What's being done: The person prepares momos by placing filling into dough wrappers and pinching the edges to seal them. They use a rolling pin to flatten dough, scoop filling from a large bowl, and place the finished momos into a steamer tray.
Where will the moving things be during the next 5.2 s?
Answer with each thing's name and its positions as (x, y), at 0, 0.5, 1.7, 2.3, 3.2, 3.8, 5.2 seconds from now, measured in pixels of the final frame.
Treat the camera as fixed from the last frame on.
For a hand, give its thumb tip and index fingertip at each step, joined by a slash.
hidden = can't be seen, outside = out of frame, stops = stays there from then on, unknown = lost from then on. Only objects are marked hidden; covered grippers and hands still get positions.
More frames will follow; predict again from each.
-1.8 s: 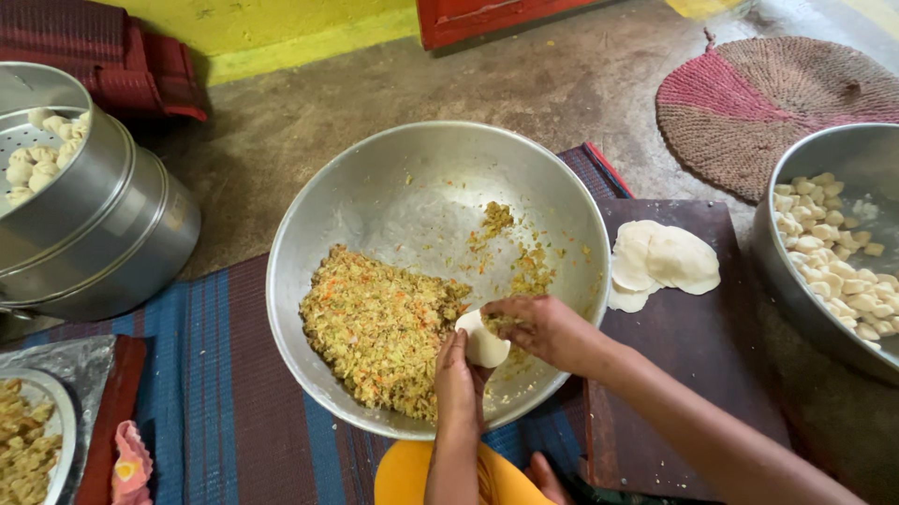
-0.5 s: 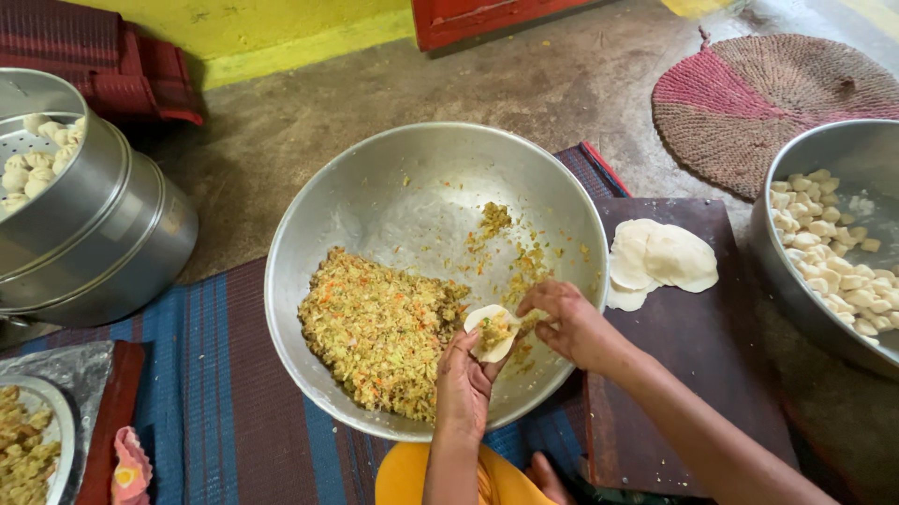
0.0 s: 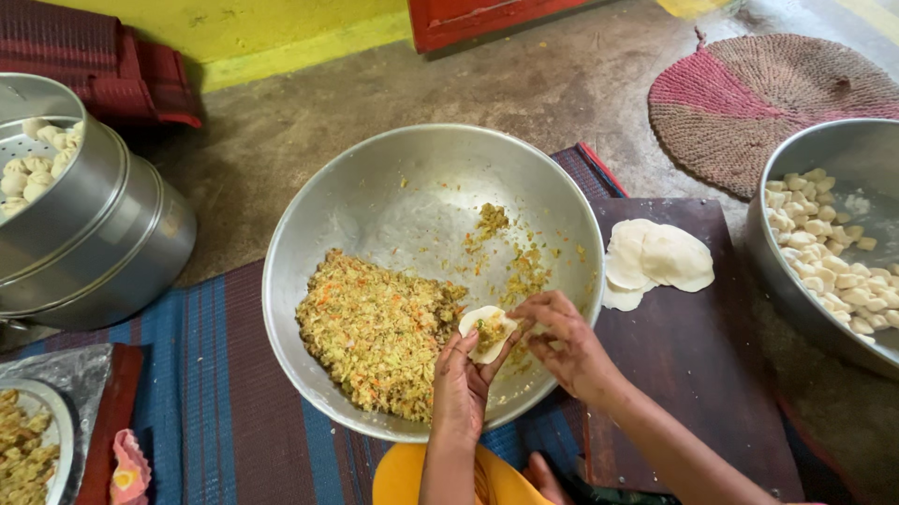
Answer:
round white momo wrapper: (486, 334) (492, 337) outside outside outside outside outside
left hand: (471, 332)/(483, 318) (480, 337)/(482, 319) outside outside outside outside outside
right hand: (527, 342)/(510, 321) (536, 331)/(528, 310) outside outside outside outside outside

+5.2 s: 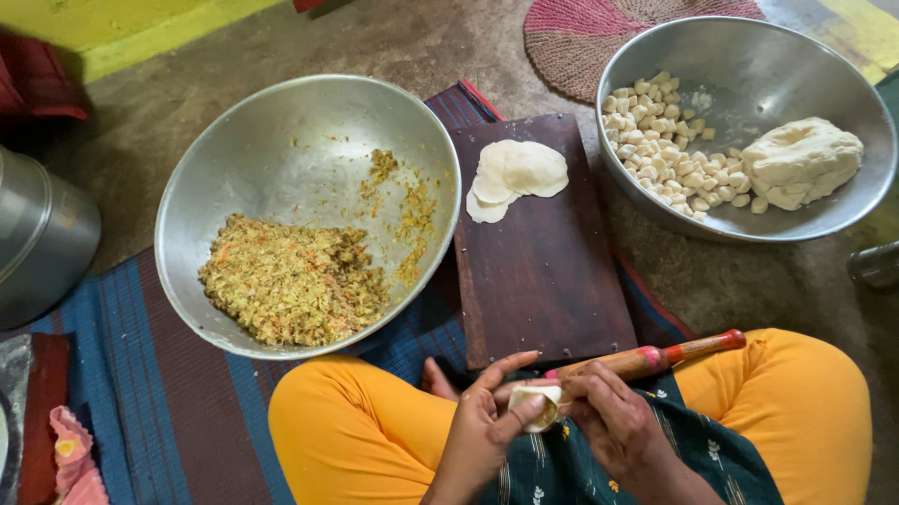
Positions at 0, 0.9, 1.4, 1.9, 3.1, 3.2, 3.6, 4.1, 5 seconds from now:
left hand: (538, 399)/(539, 362) (534, 396)/(541, 375) (532, 398)/(534, 362) (536, 402)/(547, 385) (532, 397)/(553, 379) (529, 396)/(552, 380) (534, 399)/(554, 384) (538, 401)/(554, 382) (533, 378)/(555, 368)
right hand: (564, 405)/(566, 391) (558, 404)/(558, 370) (559, 398)/(561, 374) (555, 408)/(556, 400) (555, 409)/(556, 405) (555, 408)/(559, 402) (549, 416)/(548, 398) (551, 414)/(554, 402) (561, 402)/(569, 398)

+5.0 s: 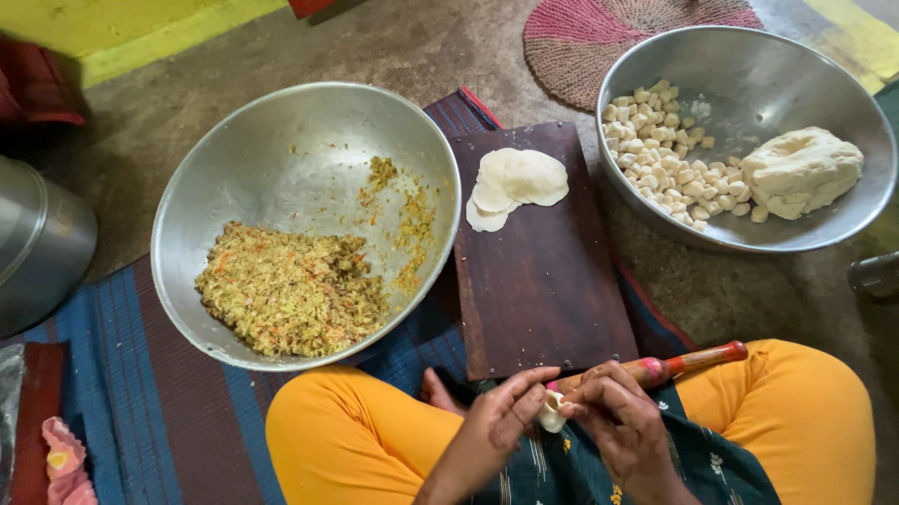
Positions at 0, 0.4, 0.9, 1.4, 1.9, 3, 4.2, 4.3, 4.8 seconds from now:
round white momo wrapper: (551, 411) (542, 407) (538, 417) (542, 404) (539, 421) (552, 406) (542, 391) (541, 391) (523, 389)
left hand: (535, 387)/(558, 376) (499, 385)/(557, 406) (492, 378)/(554, 411) (481, 367)/(556, 393) (501, 371)/(559, 412) (535, 382)/(560, 401) (519, 371)/(551, 388) (519, 373)/(549, 388) (535, 383)/(539, 388)
right hand: (564, 411)/(572, 407) (557, 423)/(561, 394) (549, 430)/(565, 412) (568, 409)/(572, 399) (558, 432)/(558, 411) (566, 402)/(572, 402) (595, 399)/(573, 378) (581, 413)/(565, 390) (596, 401)/(583, 353)

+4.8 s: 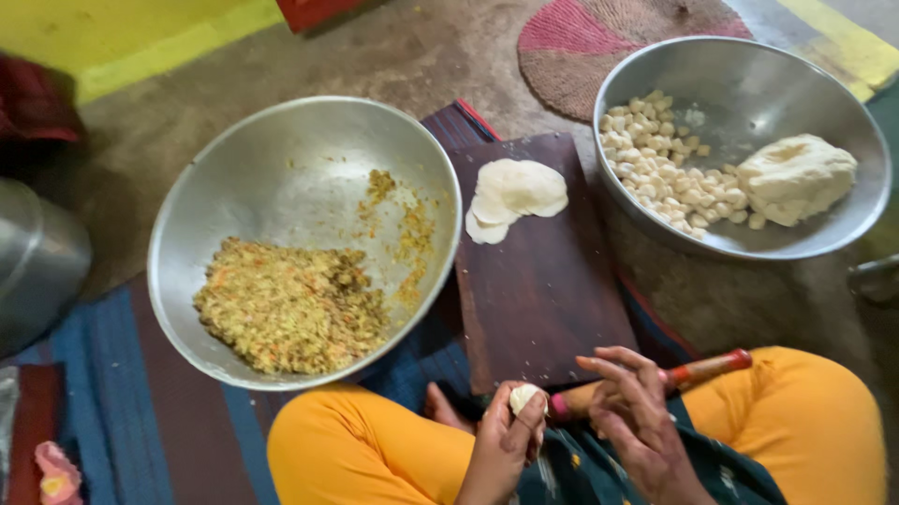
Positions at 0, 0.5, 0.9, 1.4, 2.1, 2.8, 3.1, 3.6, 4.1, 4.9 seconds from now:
round white momo wrapper: (527, 401) (255, 349) hidden hidden hidden hidden hidden hidden hidden hidden
round white momo wrapper: (537, 188) (537, 188) (537, 188) (537, 188) (536, 195) (534, 200) (478, 196) (301, 300) (269, 296) (312, 277)
left hand: (538, 395)/(543, 400) (262, 355)/(271, 349) outside (225, 256)/(186, 250) (330, 270)/(334, 257) (332, 270)/(342, 256) (337, 270)/(356, 259) (294, 296)/(303, 278) (265, 297)/(264, 290) (305, 276)/(306, 271)
right hand: (601, 413)/(587, 364) (571, 371)/(565, 347) (556, 329)/(553, 311) (534, 242)/(531, 236) (547, 187)/(554, 182) (545, 183)/(545, 184) (491, 167)/(483, 168) (410, 215)/(411, 196) (382, 327)/(388, 325) (407, 318)/(404, 314)

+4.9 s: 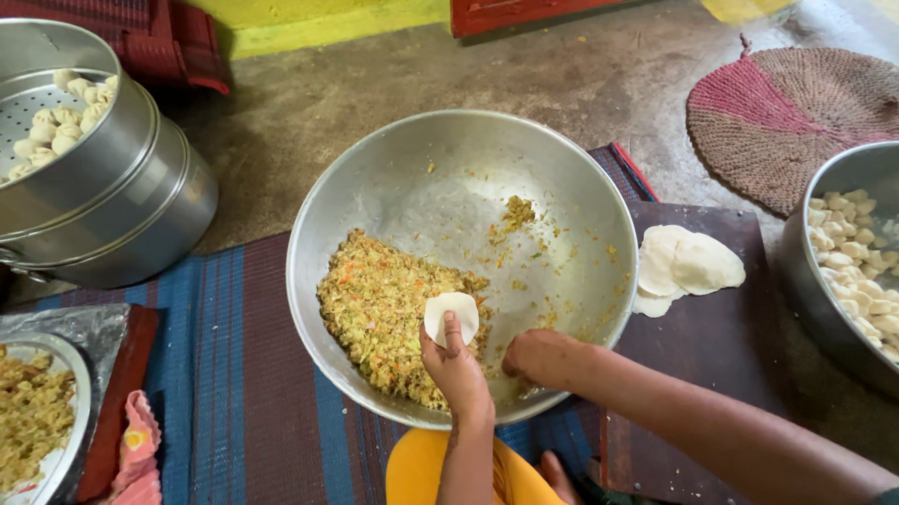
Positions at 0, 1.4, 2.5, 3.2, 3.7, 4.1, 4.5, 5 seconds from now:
round white momo wrapper: (451, 318) (480, 326) (517, 332) (523, 331) (528, 338) stops
left hand: (446, 316)/(440, 306) (463, 323)/(467, 311) (503, 330)/(514, 320) (499, 321)/(510, 317) (516, 328)/(522, 320) (505, 326)/(510, 323) (506, 327)/(512, 322) (513, 330)/(519, 322)
right hand: (526, 381)/(521, 374) (539, 388)/(519, 389) (528, 328)/(520, 322) (569, 347)/(540, 320) (547, 340)/(538, 319) (563, 317)/(557, 310) (554, 332)/(544, 315) (541, 342)/(530, 329)

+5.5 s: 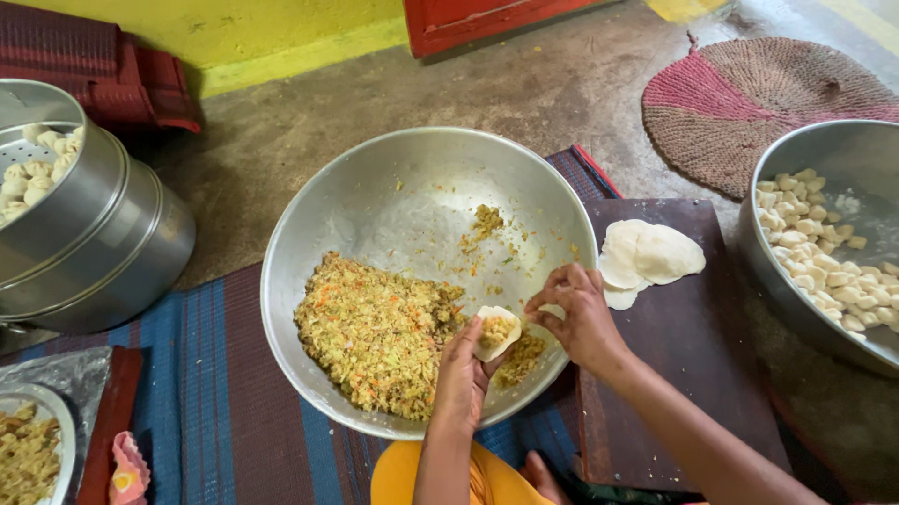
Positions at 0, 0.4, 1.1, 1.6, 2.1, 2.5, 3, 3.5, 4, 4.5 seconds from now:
round white momo wrapper: (494, 332) (500, 364) outside outside outside outside outside outside outside outside
left hand: (474, 321)/(490, 319) (481, 361)/(494, 352) outside outside outside outside outside outside outside outside
right hand: (540, 311)/(535, 304) (562, 350)/(542, 326) outside outside outside outside outside outside outside outside

